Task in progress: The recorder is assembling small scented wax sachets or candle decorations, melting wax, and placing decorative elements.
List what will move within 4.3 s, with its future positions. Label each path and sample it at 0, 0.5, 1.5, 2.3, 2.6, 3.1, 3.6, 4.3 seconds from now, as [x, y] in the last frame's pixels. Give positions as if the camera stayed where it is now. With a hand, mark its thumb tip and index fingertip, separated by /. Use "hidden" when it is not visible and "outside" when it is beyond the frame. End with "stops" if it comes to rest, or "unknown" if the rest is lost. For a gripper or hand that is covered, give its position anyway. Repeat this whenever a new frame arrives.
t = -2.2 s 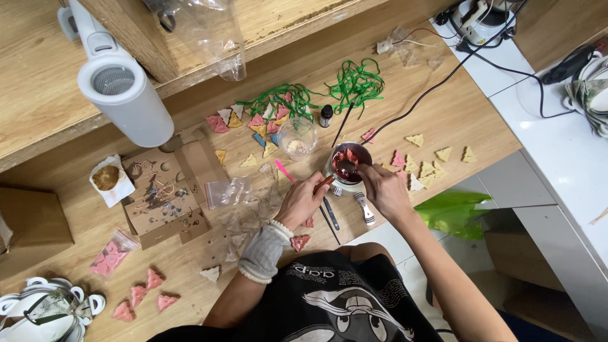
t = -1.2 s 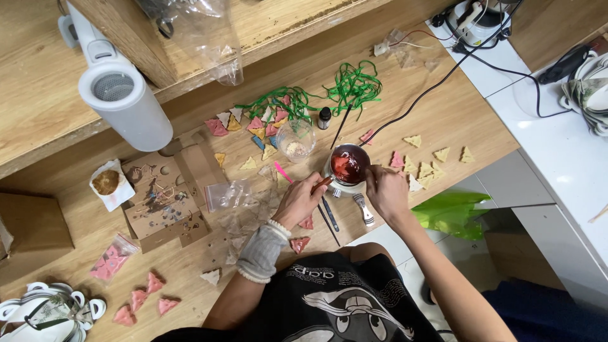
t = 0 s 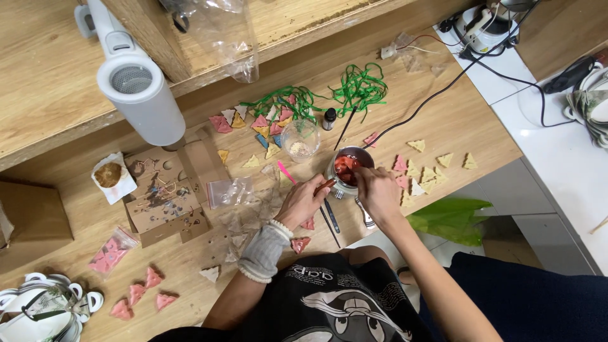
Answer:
small gold stirring spoon: [352, 169] [357, 167] [367, 162] [359, 167] [360, 170] [357, 166] [358, 165] [368, 176]
left hand: [327, 188]/[325, 187] [327, 188]/[323, 187] [354, 242]/[358, 239] outside/[340, 295] [313, 187]/[309, 170] [316, 195]/[313, 188] [314, 192]/[317, 184] [314, 192]/[315, 183]
right hand: [359, 175]/[357, 171] [362, 175]/[361, 172] [377, 167]/[375, 163] [370, 183]/[362, 169] [368, 180]/[364, 171] [363, 168]/[361, 164] [364, 168]/[363, 167] [379, 170]/[375, 173]

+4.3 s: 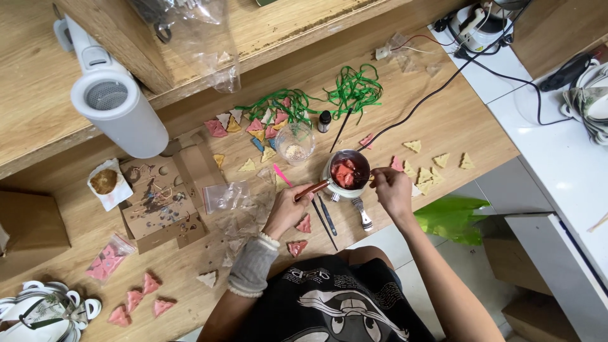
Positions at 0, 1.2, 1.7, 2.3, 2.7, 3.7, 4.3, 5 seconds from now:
small gold stirring spoon: [366, 177] [355, 176] [352, 180] [352, 182] [348, 186] [345, 185] [347, 184] [359, 183]
right hand: [377, 171]/[373, 173] [362, 187]/[358, 179] [359, 195]/[353, 182] [357, 199]/[353, 183] [359, 206]/[350, 189] [354, 201]/[348, 187] [354, 201]/[349, 188] [365, 197]/[362, 187]

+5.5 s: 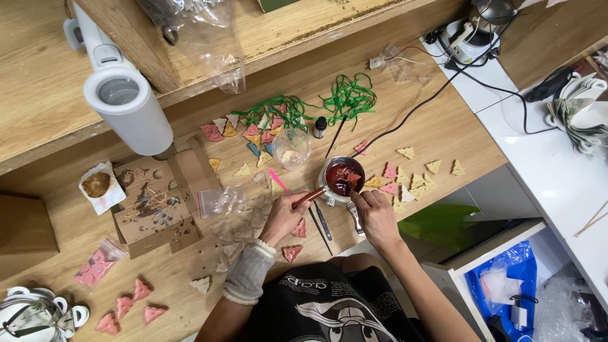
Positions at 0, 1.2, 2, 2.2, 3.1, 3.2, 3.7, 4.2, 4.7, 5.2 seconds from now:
small gold stirring spoon: [350, 188] [372, 183] stops
pink tree-shaped wax piece: [207, 129] [207, 129] [207, 129] [207, 129] hidden hidden hidden hidden [275, 185] [283, 285]
left hand: [307, 203]/[310, 194] [287, 213]/[276, 197] [286, 227]/[280, 222] [280, 219]/[279, 217] [226, 151]/[216, 133] [228, 150]/[218, 135] [230, 143]/[223, 137] [246, 159]/[233, 151] [272, 199]/[269, 189] [270, 264]/[264, 245]
right hand: [359, 206]/[354, 193] [405, 192]/[400, 203] [371, 226]/[369, 222] [380, 224]/[378, 221] [400, 219]/[400, 217] [398, 219]/[398, 218] [411, 231]/[411, 229] [420, 214]/[419, 212] [320, 181]/[324, 163] [256, 246]/[256, 244]

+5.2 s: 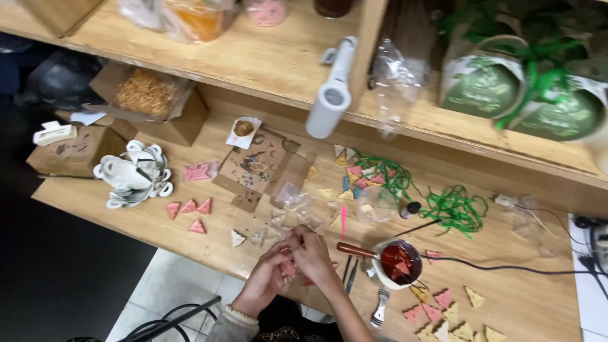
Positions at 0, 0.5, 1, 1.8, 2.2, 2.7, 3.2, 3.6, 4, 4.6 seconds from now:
clear plastic cup: [375, 204] [375, 204] [375, 204] [375, 204] [375, 204] [375, 204] [375, 204] [375, 204] [370, 205] [353, 215]
pink tree-shaped wax piece: [288, 269] [258, 209] [250, 195] [252, 213] [225, 242] [223, 246] [228, 240] [264, 202] [265, 198] [262, 206]
left hand: [287, 256]/[295, 241] [279, 202]/[288, 214] [264, 218]/[264, 205] [261, 228]/[255, 231] [232, 257]/[229, 257] [234, 261]/[230, 260] [240, 250]/[249, 250] [277, 217]/[285, 216] [284, 215]/[289, 213] [280, 212]/[289, 212]
right hand: [291, 235]/[291, 235] [282, 196]/[280, 190] [288, 207]/[271, 222] [257, 231]/[263, 243] [226, 261]/[237, 274] [227, 266]/[237, 281] [233, 257]/[237, 258] [362, 210]/[356, 226] [360, 206]/[390, 193] [337, 227]/[371, 198]

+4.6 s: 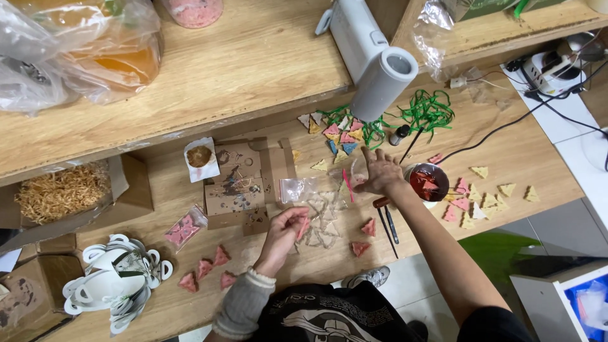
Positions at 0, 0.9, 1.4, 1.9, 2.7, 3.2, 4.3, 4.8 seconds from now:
pink tree-shaped wax piece: [302, 227] [295, 216] [303, 223] [310, 231] hidden hidden hidden hidden
left hand: [303, 218]/[310, 212] [292, 211]/[295, 230] [313, 217]/[292, 241] [323, 205]/[323, 230] [376, 178]/[374, 169] [282, 199]/[307, 190] [312, 136]/[313, 130] [307, 192]/[311, 187]
right hand: [357, 192]/[365, 147] [296, 242]/[302, 244] [304, 248]/[309, 258] [312, 240]/[308, 245] [401, 190]/[407, 199] [298, 223]/[290, 200] [357, 251]/[356, 248] [321, 216]/[326, 222]

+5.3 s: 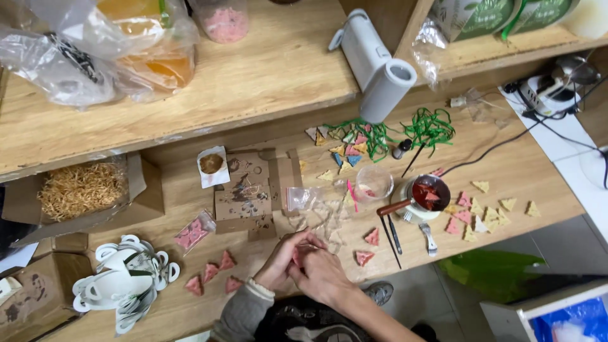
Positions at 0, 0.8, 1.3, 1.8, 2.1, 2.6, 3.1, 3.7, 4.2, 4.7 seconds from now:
small gold stirring spoon: [447, 206] [447, 206] [447, 206] [447, 206] [447, 206] [447, 206] [447, 206] [447, 206] [429, 195] [437, 181]
clear plastic cup: [373, 183] [373, 183] [373, 183] [373, 183] [373, 183] [370, 184] hidden hidden [298, 134] [298, 134]
pink tree-shaped wax piece: [297, 256] hidden hidden [296, 308] hidden hidden hidden hidden hidden hidden
left hand: [307, 228]/[318, 245] [315, 283]/[327, 308] [316, 284]/[329, 310] [311, 278]/[321, 284] [359, 196]/[359, 197] [378, 197]/[381, 167] [334, 142]/[330, 129] [318, 138]/[311, 114] [362, 197]/[357, 192] [363, 196]/[362, 180]
right hand: [293, 266]/[304, 267] [293, 322]/[297, 321] [294, 329]/[299, 329] [303, 313]/[314, 295] [344, 247]/[360, 236] [422, 246]/[425, 244] [425, 243]/[427, 245] [430, 241]/[435, 245] [435, 191]/[436, 192] [440, 192]/[437, 184]

